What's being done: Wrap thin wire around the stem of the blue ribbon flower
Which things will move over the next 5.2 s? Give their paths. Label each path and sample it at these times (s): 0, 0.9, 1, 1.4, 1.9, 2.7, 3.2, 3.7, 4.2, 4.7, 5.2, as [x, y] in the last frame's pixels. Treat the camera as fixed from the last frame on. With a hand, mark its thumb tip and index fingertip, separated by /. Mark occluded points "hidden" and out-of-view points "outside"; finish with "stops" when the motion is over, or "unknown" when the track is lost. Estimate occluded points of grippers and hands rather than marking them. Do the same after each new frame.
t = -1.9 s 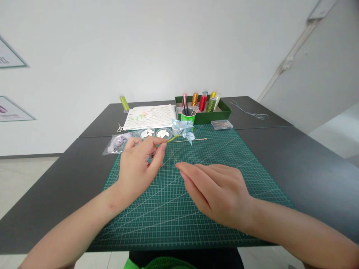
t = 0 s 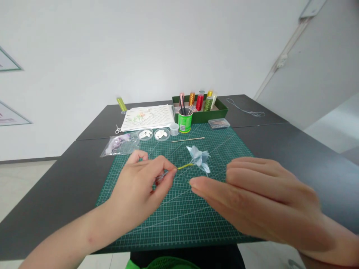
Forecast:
blue ribbon flower with green stem: [196, 161] [206, 166] [195, 153] [178, 134] [201, 161] [219, 195] [192, 149] [194, 154] [217, 193] [212, 173] [176, 155]
thin green wire: [184, 177] [177, 169] [175, 169] [167, 166] [185, 172] [187, 182] [172, 170] [182, 179] [192, 183] [183, 174] [173, 177]
left hand: [170, 169]/[171, 177] [165, 180]/[172, 187] [160, 169]/[168, 174] [150, 152]/[155, 157] [175, 173]/[177, 179] [181, 197]/[183, 210] [159, 167]/[165, 173] [167, 168]/[171, 174] [185, 194]/[187, 203] [175, 181]/[178, 189] [165, 164]/[164, 175]
right hand: [212, 188]/[194, 184] [176, 162]/[185, 170] [176, 161]/[183, 171] [182, 183]/[178, 182] [200, 175]/[192, 173] [181, 165]/[183, 168] [177, 174]/[184, 180] [204, 191]/[192, 193] [196, 166]/[195, 170] [180, 169]/[184, 173] [191, 192]/[183, 188]

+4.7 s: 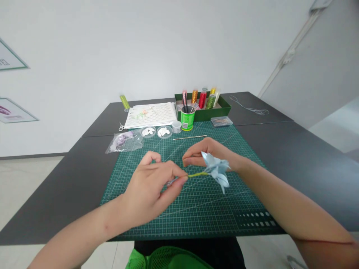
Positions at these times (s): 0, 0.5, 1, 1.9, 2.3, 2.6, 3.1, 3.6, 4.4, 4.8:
blue ribbon flower with green stem: [213, 170] [179, 152] [193, 172] [209, 196] [192, 173] [186, 163] [192, 173] [206, 194] [191, 170] [195, 181]
thin green wire: [186, 170] [176, 173] [184, 181] [188, 187] [182, 186] [177, 185] [184, 183] [190, 184] [185, 188] [188, 184]
left hand: [178, 176]/[181, 184] [168, 161]/[167, 171] [177, 177]/[178, 182] [182, 197]/[185, 203] [172, 181]/[174, 187] [170, 174]/[170, 183] [176, 179]/[177, 186] [185, 194]/[185, 201] [174, 179]/[175, 186] [180, 189]/[181, 194]
right hand: [182, 165]/[186, 169] [193, 188]/[185, 183] [192, 189]/[191, 190] [186, 175]/[186, 178] [184, 186]/[185, 191] [185, 196]/[182, 197] [198, 193]/[190, 193] [192, 173]/[191, 174] [194, 198]/[194, 200] [194, 184]/[193, 185]

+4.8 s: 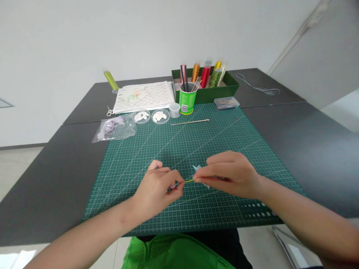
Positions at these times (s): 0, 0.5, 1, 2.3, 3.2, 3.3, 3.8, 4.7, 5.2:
blue ribbon flower with green stem: [196, 173] [213, 192] [195, 163] [193, 119] [243, 100] [242, 101] [192, 121] [182, 128] [182, 130]
thin metal hairpin stick: [190, 122] [190, 122] [190, 122] [190, 122] [189, 122] [185, 126] [166, 149] [176, 141] [174, 141]
left hand: [179, 181]/[180, 187] [187, 191]/[187, 197] [172, 171]/[175, 174] [179, 134]/[180, 135] [205, 124]/[203, 117] unknown
right hand: [198, 180]/[195, 180] [188, 163]/[188, 165] [179, 179]/[182, 187] [183, 133]/[181, 133] [227, 103]/[225, 108] [228, 103]/[225, 107] [183, 136]/[181, 137] [175, 140]/[175, 143] [176, 142]/[175, 144]

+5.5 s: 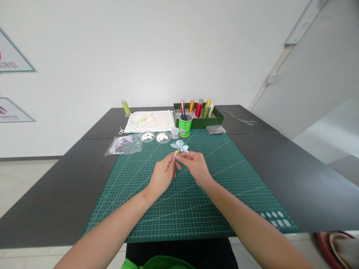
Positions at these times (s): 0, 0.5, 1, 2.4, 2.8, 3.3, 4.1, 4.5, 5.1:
blue ribbon flower with green stem: [179, 147] [181, 148] [182, 149] [200, 183] [201, 180] [192, 161] [176, 143] [181, 147] [178, 146]
thin metal hairpin stick: [175, 157] [176, 157] [177, 157] [186, 185] [188, 181] [181, 165] [170, 152] [174, 155] [173, 155]
thin green wire: hidden hidden hidden [183, 174] [185, 173] [183, 168] [179, 160] [179, 161] [178, 163]
left hand: [175, 157]/[182, 154] [176, 159]/[184, 154] [175, 161]/[180, 163] [185, 186]/[188, 201] [188, 183]/[189, 197] [181, 167]/[180, 182] [169, 154]/[174, 158] [173, 157]/[177, 164] [172, 157]/[176, 162]
right hand: [175, 157]/[175, 160] [174, 157]/[178, 160] [174, 158]/[177, 162] [182, 162]/[179, 167] [183, 163]/[181, 167] [185, 163]/[185, 167] [188, 160]/[185, 168] [182, 162]/[173, 153] [185, 164]/[181, 171]

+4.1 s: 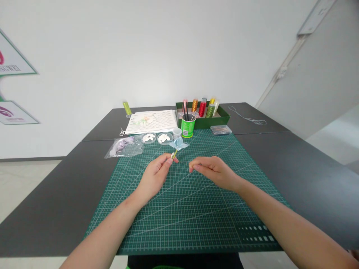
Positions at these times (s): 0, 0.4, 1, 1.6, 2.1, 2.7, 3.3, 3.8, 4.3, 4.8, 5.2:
blue ribbon flower with green stem: [178, 146] [184, 151] [181, 149] [207, 194] [211, 198] [182, 151] [182, 151] [181, 151] [208, 190] [209, 193] [191, 162]
thin metal hairpin stick: [172, 156] [176, 160] [175, 160] [193, 196] [194, 198] [173, 159] [174, 160] [173, 159] [195, 193] [195, 195] [180, 168]
thin green wire: [182, 164] [182, 166] [181, 168] [189, 183] [187, 184] [180, 168] [179, 168] [178, 169] [191, 184] [189, 185] hidden
left hand: [171, 158]/[176, 162] [176, 162]/[180, 169] [175, 161]/[179, 166] [191, 196]/[194, 209] [192, 198]/[194, 213] [171, 163]/[173, 163] [174, 162]/[176, 168] [173, 162]/[176, 167] [191, 193]/[193, 206] [192, 196]/[193, 209] [179, 171]/[179, 178]
right hand: [192, 165]/[188, 173] [186, 168]/[175, 157] [189, 169]/[185, 177] [194, 169]/[185, 173] [188, 169]/[181, 172] [190, 172]/[185, 178] [191, 158]/[186, 151] [189, 178]/[180, 178] [195, 172]/[188, 178] [187, 171]/[184, 177] [188, 173]/[187, 179]

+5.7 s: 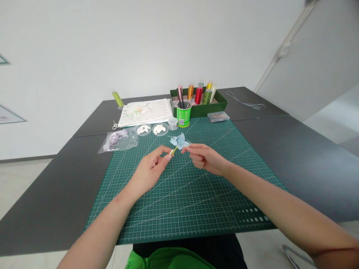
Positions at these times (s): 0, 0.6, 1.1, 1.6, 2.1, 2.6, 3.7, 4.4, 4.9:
blue ribbon flower with green stem: [179, 143] [181, 143] [177, 142] [211, 190] [208, 186] [185, 153] [216, 184] [188, 147] [181, 141]
thin metal hairpin stick: [171, 152] [172, 153] [169, 152] [197, 192] [194, 190] [178, 162] [200, 188] [175, 154] [170, 150]
thin green wire: hidden hidden [175, 161] [190, 174] [190, 173] [196, 189] [190, 176] hidden hidden
left hand: [171, 155]/[172, 158] [172, 155]/[174, 158] [169, 154]/[174, 160] [196, 193]/[185, 206] [193, 191]/[196, 202] [179, 164]/[182, 171] [196, 190]/[200, 203] [172, 158]/[177, 162] [171, 154]/[175, 159]
right hand: [187, 149]/[183, 154] [181, 158]/[172, 157] [185, 168]/[178, 170] [189, 155]/[182, 155] [191, 156]/[184, 157] [222, 213]/[213, 221] [184, 161]/[180, 161] [189, 164]/[186, 163] [210, 136]/[204, 135]

